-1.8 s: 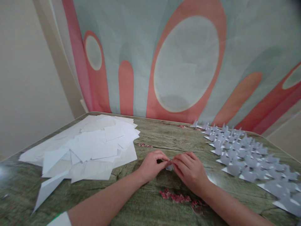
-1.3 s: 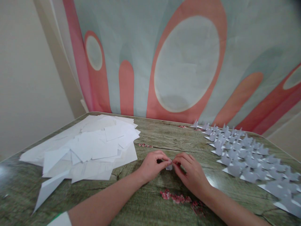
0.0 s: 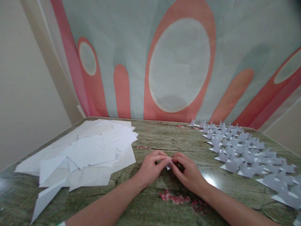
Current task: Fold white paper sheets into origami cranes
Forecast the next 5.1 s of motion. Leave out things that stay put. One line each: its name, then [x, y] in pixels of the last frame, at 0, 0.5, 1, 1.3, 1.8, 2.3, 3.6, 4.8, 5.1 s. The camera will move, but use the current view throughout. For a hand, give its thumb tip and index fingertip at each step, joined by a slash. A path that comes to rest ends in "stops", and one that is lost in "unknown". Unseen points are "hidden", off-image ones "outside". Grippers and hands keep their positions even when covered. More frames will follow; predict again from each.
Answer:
left hand: [169, 160]/[173, 163] [168, 161]/[168, 162] [167, 164]/[168, 164] [166, 164]/[166, 165] [167, 165]/[167, 162] [168, 163]/[169, 165] stops
right hand: [173, 165]/[171, 166] [171, 163]/[171, 165] [170, 165]/[171, 167] [169, 164]/[172, 167] [172, 165]/[173, 166] [169, 166]/[169, 168] [169, 164]/[173, 173] [171, 163]/[173, 168] [171, 162]/[172, 165]

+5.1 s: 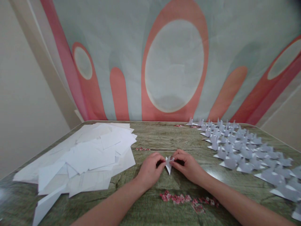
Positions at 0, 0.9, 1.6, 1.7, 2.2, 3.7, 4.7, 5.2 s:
white origami crane: [169, 164] [169, 166] [168, 164] [169, 158] [173, 153] hidden [193, 128] [193, 128]
left hand: [166, 164]/[167, 166] [167, 168]/[167, 164] [165, 164]/[165, 163] [163, 162]/[165, 159] [163, 164]/[165, 160] [162, 164]/[165, 162] [161, 170]/[161, 161] [107, 166]/[109, 156]
right hand: [171, 162]/[171, 165] [173, 168]/[172, 166] [173, 163]/[173, 165] [175, 158]/[175, 160] [176, 155]/[178, 158] unknown

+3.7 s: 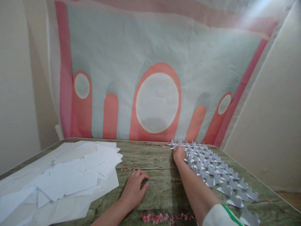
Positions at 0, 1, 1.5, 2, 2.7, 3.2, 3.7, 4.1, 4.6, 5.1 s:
white square paper sheet: hidden [83, 183] [86, 183] [90, 178] [153, 190] [151, 192] [149, 192] [151, 189] [149, 188] [147, 188]
left hand: [147, 185]/[149, 182] [145, 191]/[145, 182] [91, 189]/[94, 178] [103, 180]/[100, 174] outside/[154, 201] [143, 203]/[145, 198] [142, 199]/[145, 189] [156, 217]/[156, 195] outside/[158, 202] outside/[156, 202]

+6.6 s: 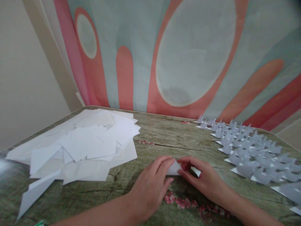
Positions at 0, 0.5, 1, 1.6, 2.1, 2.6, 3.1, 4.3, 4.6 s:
left hand: [168, 178]/[174, 161] [164, 174]/[168, 161] [167, 175]/[171, 168] [165, 178]/[172, 169] [165, 176]/[169, 167] [165, 178]/[169, 168] [166, 176]/[169, 168] [167, 182]/[174, 164] [166, 183]/[176, 170]
right hand: [181, 171]/[178, 165] [178, 172]/[175, 170] [177, 169]/[174, 169] [178, 167]/[175, 167] [183, 175]/[176, 166] [180, 174]/[176, 172] [180, 173]/[176, 172] [180, 176]/[174, 166] [181, 178]/[175, 174]

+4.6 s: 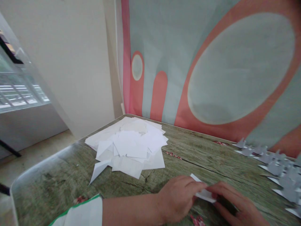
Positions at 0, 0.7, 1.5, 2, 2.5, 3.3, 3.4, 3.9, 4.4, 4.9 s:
white square paper sheet: [202, 190] [120, 153] [110, 151] stops
white square paper sheet: [137, 148] [137, 148] [134, 150] [182, 185] [199, 187] [199, 186] [199, 186] [199, 186] [198, 185] [197, 183]
left hand: [197, 199]/[209, 190] [122, 161]/[124, 149] [142, 157]/[143, 152] [186, 200]/[189, 198] [193, 196]/[194, 196] [190, 191]/[197, 187] [191, 193]/[195, 189] [192, 193]/[194, 190] [190, 190]/[194, 187] [189, 188]/[195, 184]
right hand: [214, 202]/[206, 195] [212, 195]/[206, 188] [213, 195]/[206, 189] [211, 211]/[204, 192] [216, 199]/[209, 200] [208, 186]/[207, 191] [207, 186]/[203, 186] [208, 186]/[204, 185] [213, 194]/[206, 183] [210, 185]/[204, 184]

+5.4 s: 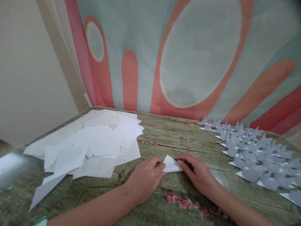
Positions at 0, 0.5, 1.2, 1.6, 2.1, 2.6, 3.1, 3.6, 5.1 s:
left hand: [163, 174]/[167, 167] [162, 172]/[165, 166] [164, 174]/[167, 167] [164, 174]/[168, 167] [164, 173]/[168, 166] [164, 173]/[168, 167] [165, 176]/[168, 167] [167, 178]/[167, 166] [172, 191]/[167, 165]
right hand: [180, 163]/[177, 162] [183, 167]/[177, 164] [180, 165]/[175, 165] [180, 165]/[175, 165] [180, 165]/[176, 165] [179, 166]/[174, 164] [179, 165]/[174, 165] [177, 176]/[169, 169] [181, 179]/[179, 168]

